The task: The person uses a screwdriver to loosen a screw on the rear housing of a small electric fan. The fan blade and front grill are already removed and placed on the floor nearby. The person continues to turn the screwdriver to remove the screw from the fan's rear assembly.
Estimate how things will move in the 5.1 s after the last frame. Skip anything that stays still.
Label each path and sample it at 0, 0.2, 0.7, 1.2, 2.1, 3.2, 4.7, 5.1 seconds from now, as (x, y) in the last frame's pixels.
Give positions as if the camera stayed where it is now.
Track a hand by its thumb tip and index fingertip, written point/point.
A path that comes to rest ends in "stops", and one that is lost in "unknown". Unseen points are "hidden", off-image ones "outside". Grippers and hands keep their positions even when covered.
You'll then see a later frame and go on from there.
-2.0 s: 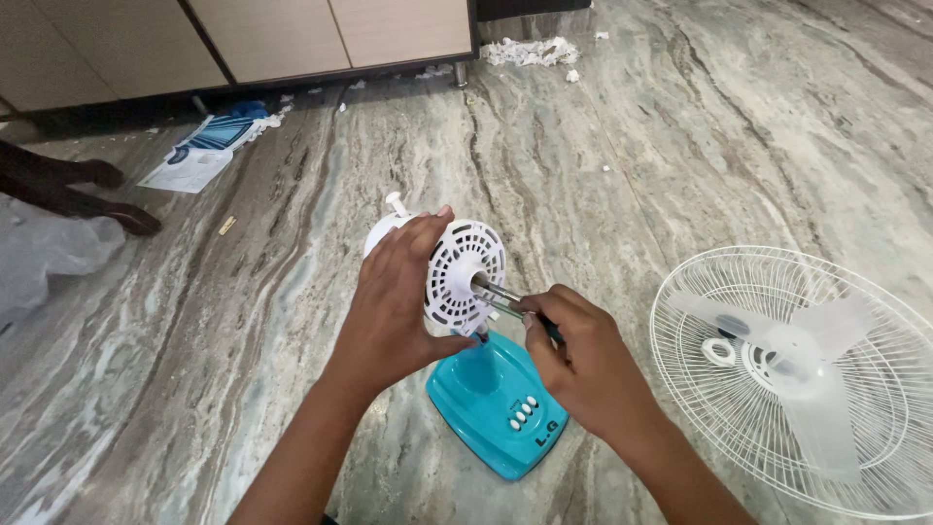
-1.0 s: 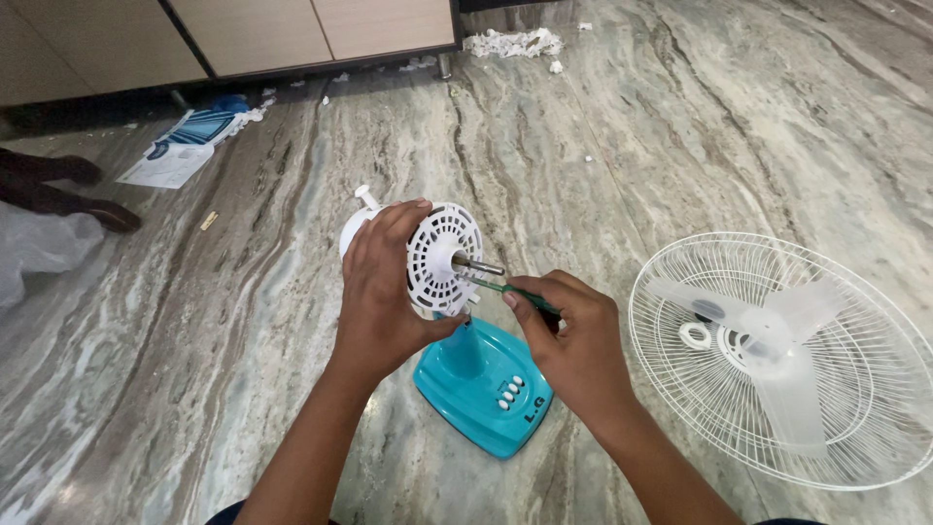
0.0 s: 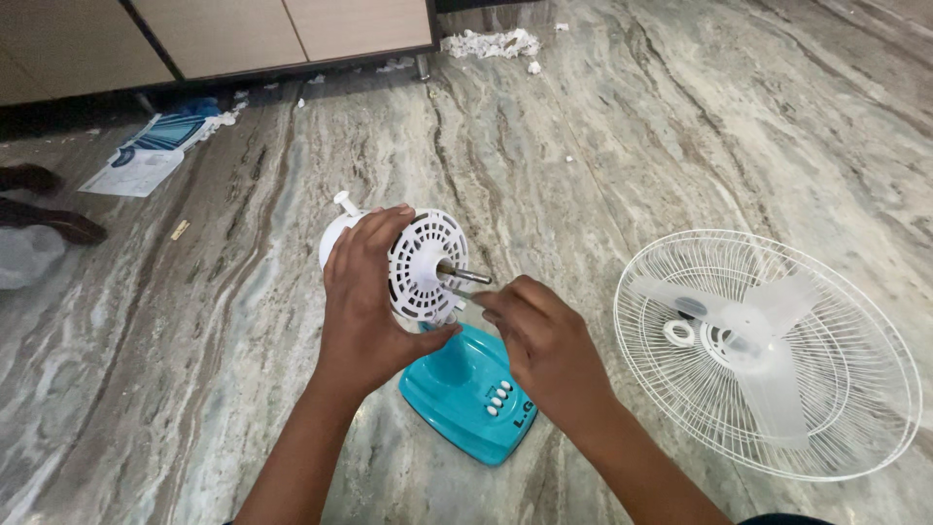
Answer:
left hand: (454, 332)/(406, 215) (452, 329)/(406, 217) (425, 287)/(407, 220) (397, 271)/(407, 220) (395, 274)/(405, 222) (401, 273)/(403, 219) (428, 183)/(407, 214) (482, 215)/(459, 238)

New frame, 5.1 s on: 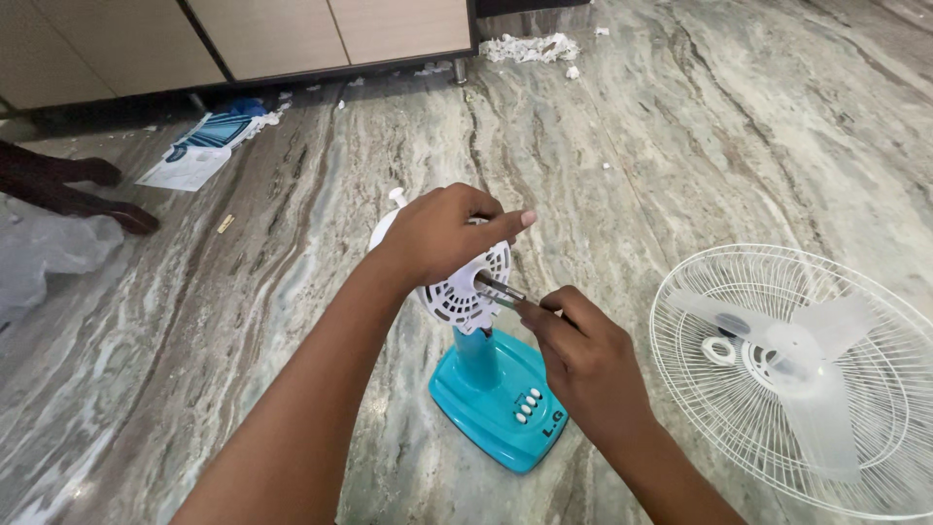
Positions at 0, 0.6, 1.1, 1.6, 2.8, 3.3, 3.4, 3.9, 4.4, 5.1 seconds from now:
right hand: (532, 326)/(518, 306) (527, 325)/(518, 302) (525, 328)/(514, 305) (519, 327)/(512, 308) (521, 327)/(517, 308) (520, 324)/(518, 308) (523, 325)/(520, 308) (521, 324)/(520, 308) (521, 330)/(517, 304) (509, 336)/(520, 308)

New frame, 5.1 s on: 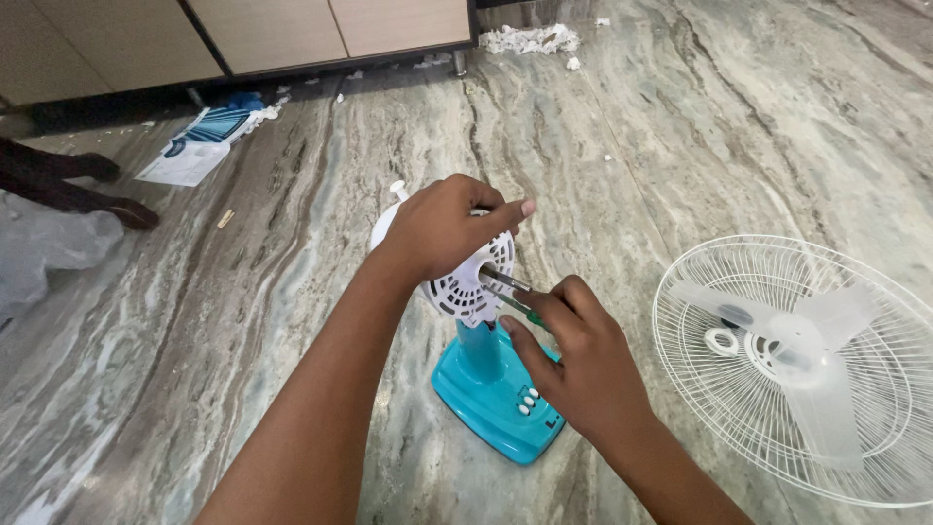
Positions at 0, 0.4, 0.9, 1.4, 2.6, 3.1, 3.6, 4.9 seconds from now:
right hand: (511, 329)/(522, 302) (526, 321)/(519, 298) (526, 321)/(519, 299) (514, 328)/(522, 301) (525, 324)/(521, 315) (520, 318)/(506, 308) stops

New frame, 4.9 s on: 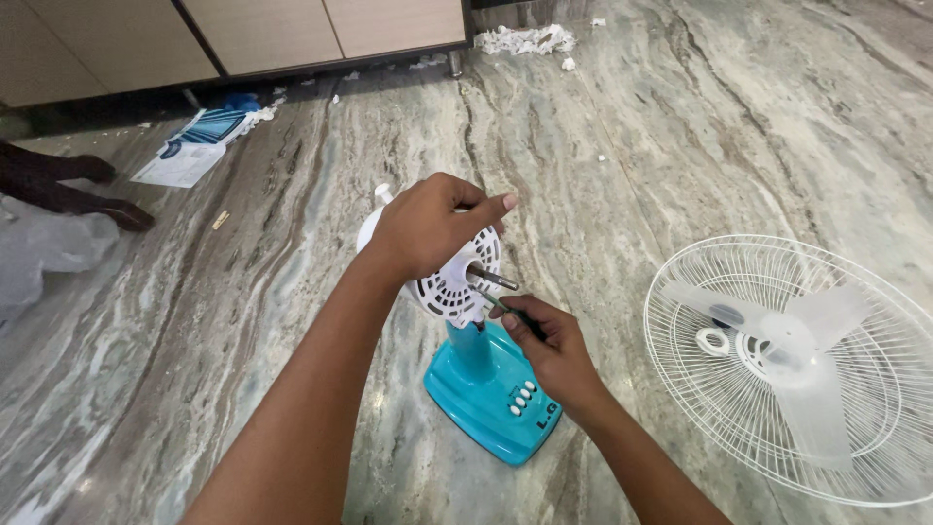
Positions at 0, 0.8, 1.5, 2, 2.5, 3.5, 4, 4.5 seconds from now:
green-handled screwdriver: (509, 311) (510, 309) (509, 307) (529, 302) (528, 301) (527, 298) (521, 296) (514, 297)
right hand: (505, 317)/(494, 305) (509, 311)/(498, 322) (512, 313)/(497, 317) (529, 308)/(528, 304) (524, 308)/(522, 301) (521, 313)/(513, 289) (523, 305)/(519, 291) (518, 305)/(519, 291)

